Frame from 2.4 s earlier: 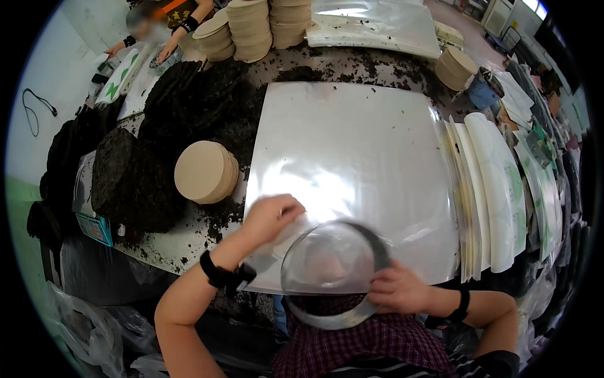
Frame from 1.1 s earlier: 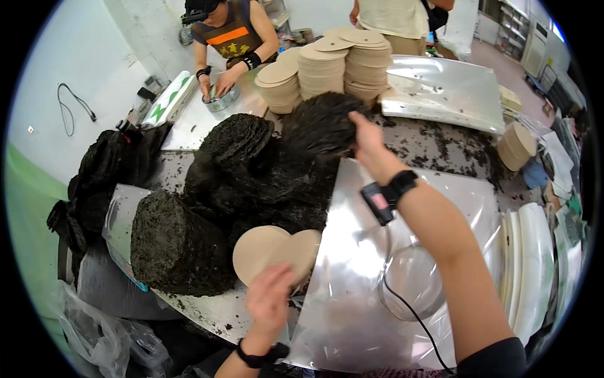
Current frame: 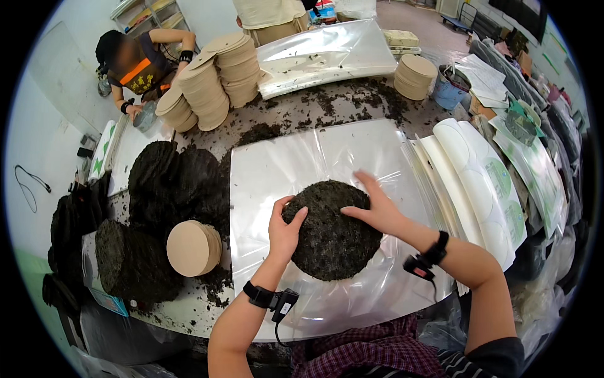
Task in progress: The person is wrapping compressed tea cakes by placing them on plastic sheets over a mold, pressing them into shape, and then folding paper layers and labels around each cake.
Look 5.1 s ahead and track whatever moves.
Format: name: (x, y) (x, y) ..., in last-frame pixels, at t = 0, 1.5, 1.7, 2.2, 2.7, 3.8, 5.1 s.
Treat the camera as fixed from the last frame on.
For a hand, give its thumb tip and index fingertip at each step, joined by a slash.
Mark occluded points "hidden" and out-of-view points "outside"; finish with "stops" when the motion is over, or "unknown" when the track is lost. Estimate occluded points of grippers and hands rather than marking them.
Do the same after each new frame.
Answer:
dark round tea cake: (332, 230) (338, 231) (338, 243) (346, 245) (346, 242) (355, 229) (352, 235)
clear plastic sheet: (332, 230) (332, 230) (336, 234) (320, 240) (330, 218) (317, 240) (321, 240)
round green and white label: hidden hidden hidden hidden (512, 214) (512, 214) (527, 149)
left hand: (304, 211)/(292, 198) (357, 243)/(356, 212) (351, 246)/(352, 224) (332, 289)/(319, 268) (336, 244)/(337, 214) (351, 240)/(352, 209) (356, 241)/(361, 222)
right hand: (346, 220)/(349, 192) (400, 214)/(408, 195) (447, 219)/(453, 192) (342, 264)/(353, 260) (360, 199)/(372, 175) (474, 207)/(470, 214) (536, 165)/(534, 160)

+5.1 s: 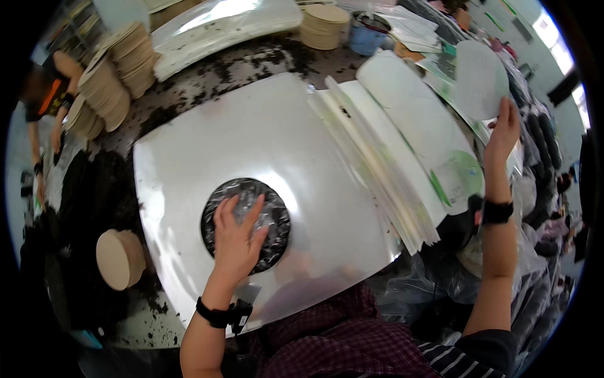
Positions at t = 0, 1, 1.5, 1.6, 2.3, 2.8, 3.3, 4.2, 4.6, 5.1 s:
metal ring mold: (246, 226) (236, 241) (254, 305) (254, 305) (248, 288) (240, 198) stops
dark round tea cake: (245, 225) (238, 233) (249, 197) (239, 6) hidden hidden hidden hidden hidden hidden
dark round tea cake: hidden hidden hidden hidden hidden (82, 207) (87, 183) (203, 93) (225, 194) (231, 187)
round cardboard disc: (113, 259) (113, 259) (113, 259) (113, 259) (113, 259) (113, 259) (110, 266) (249, 201) hidden hidden
clear plastic sheet: (247, 223) (249, 226) (254, 195) (235, 5) hidden hidden hidden hidden hidden hidden
clear plastic sheet: hidden hidden (190, 231) (190, 231) (234, 232) (260, 208) (267, 200) stops
round green and white label: (481, 80) (217, 243) (208, 215) (180, 2) hidden hidden hidden hidden hidden hidden
left hand: (262, 227)/(263, 202) (194, 239)/(193, 222) (204, 285)/(195, 262) (197, 301)/(193, 287) (164, 314)/(167, 306) (185, 319)/(172, 303) (121, 290)/(99, 268) (271, 208)/(257, 174) (252, 212)/(220, 155) (258, 209)/(240, 162)
right hand: (496, 101)/(490, 96) (220, 268)/(204, 235) (265, 135)/(267, 122) (286, 19)/(297, 19) (288, 316)/(286, 303) (273, 322)/(246, 306) (97, 211)/(94, 204) (265, 70)/(251, 65) (268, 149)/(264, 130) (238, 211)/(208, 171)

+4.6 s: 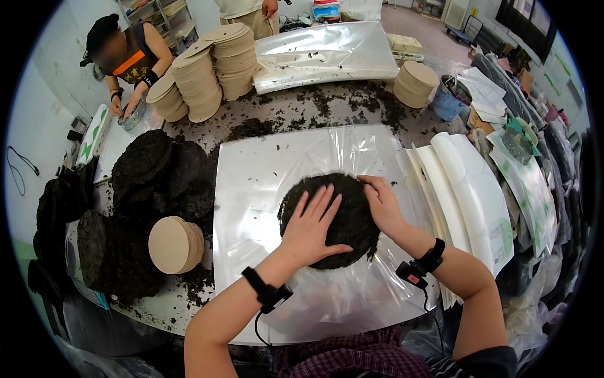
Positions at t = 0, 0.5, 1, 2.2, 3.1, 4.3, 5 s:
dark round tea cake: (329, 220) (329, 215) (319, 222) (323, 239) (331, 229) (341, 228) (339, 236)
clear plastic sheet: (328, 232) (328, 232) (328, 232) (335, 207) (313, 230) (321, 218) (325, 230)
round green and white label: hidden hidden hidden hidden (511, 233) (505, 242) (540, 204)
left hand: (348, 240)/(332, 189) (341, 238)/(335, 195) (340, 245)/(329, 199) (313, 234)/(315, 221) (332, 240)/(329, 205) (346, 235)/(345, 204) (352, 243)/(346, 207)
right hand: (366, 192)/(364, 175) (326, 235)/(312, 196) (356, 268)/(351, 240) (338, 221)/(366, 178) (344, 247)/(342, 237) (500, 242)/(502, 242) (534, 220)/(531, 217)

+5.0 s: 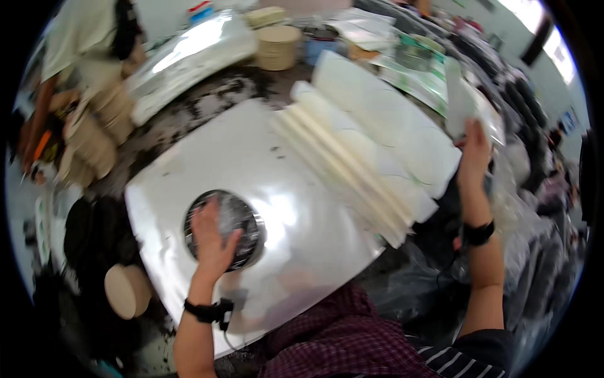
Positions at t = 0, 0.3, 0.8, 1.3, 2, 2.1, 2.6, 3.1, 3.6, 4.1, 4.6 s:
metal ring mold: (226, 230) (226, 230) (226, 230) (226, 230) (226, 230) (226, 230) (226, 230) (233, 246) (204, 326) (235, 299) (232, 298)
dark round tea cake: (223, 230) (214, 240) (209, 238) (198, 241) (198, 241) (198, 241) (208, 254) (221, 252) (221, 250) (311, 249) hidden
clear plastic sheet: (226, 227) (214, 240) (209, 238) (198, 241) (198, 241) (198, 241) (208, 254) (221, 252) (221, 250) (311, 249) hidden
round green and white label: (464, 102) (171, 249) (167, 256) (176, 243) (171, 247) (166, 246) (166, 266) (184, 269) (187, 272) hidden hidden
left hand: (240, 232)/(217, 200) (231, 236)/(204, 203) (228, 241)/(219, 216) (225, 253)/(212, 239) (226, 261)/(211, 243) (228, 263)/(213, 245) (164, 263)/(182, 243) (186, 253)/(188, 240) (161, 321)/(155, 308) (176, 319)/(180, 316) (204, 349)/(204, 343)
right hand: (465, 123)/(460, 121) (242, 250)/(208, 238) (228, 247)/(211, 222) (207, 231)/(207, 218) (209, 236)/(210, 235) (200, 254)/(188, 231) (209, 282)/(185, 254) (220, 284)/(199, 262) (247, 278)/(229, 255) (277, 190)/(278, 179) (242, 307)/(209, 286)

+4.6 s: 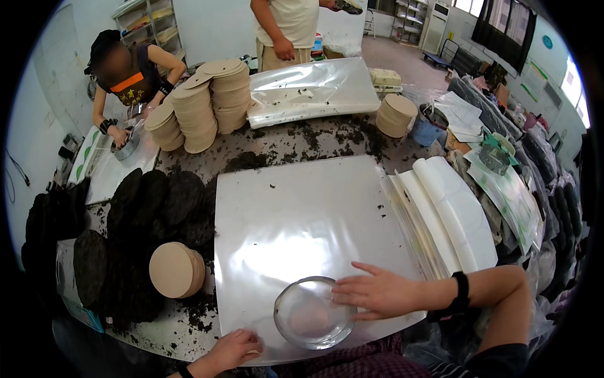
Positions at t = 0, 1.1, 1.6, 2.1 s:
metal ring mold: (314, 313) (316, 241) stops
dark round tea cake: hidden (186, 201) (186, 201) (234, 136)
clear plastic sheet: (311, 253) (306, 267) (281, 262) (281, 262)
left hand: (258, 354)/(261, 348) (258, 351)/(255, 348) (184, 300)/(170, 277) (165, 290)/(162, 278)
right hand: (354, 316)/(334, 294) (356, 373)/(337, 363) (203, 198)/(217, 194) (248, 133)/(249, 136)

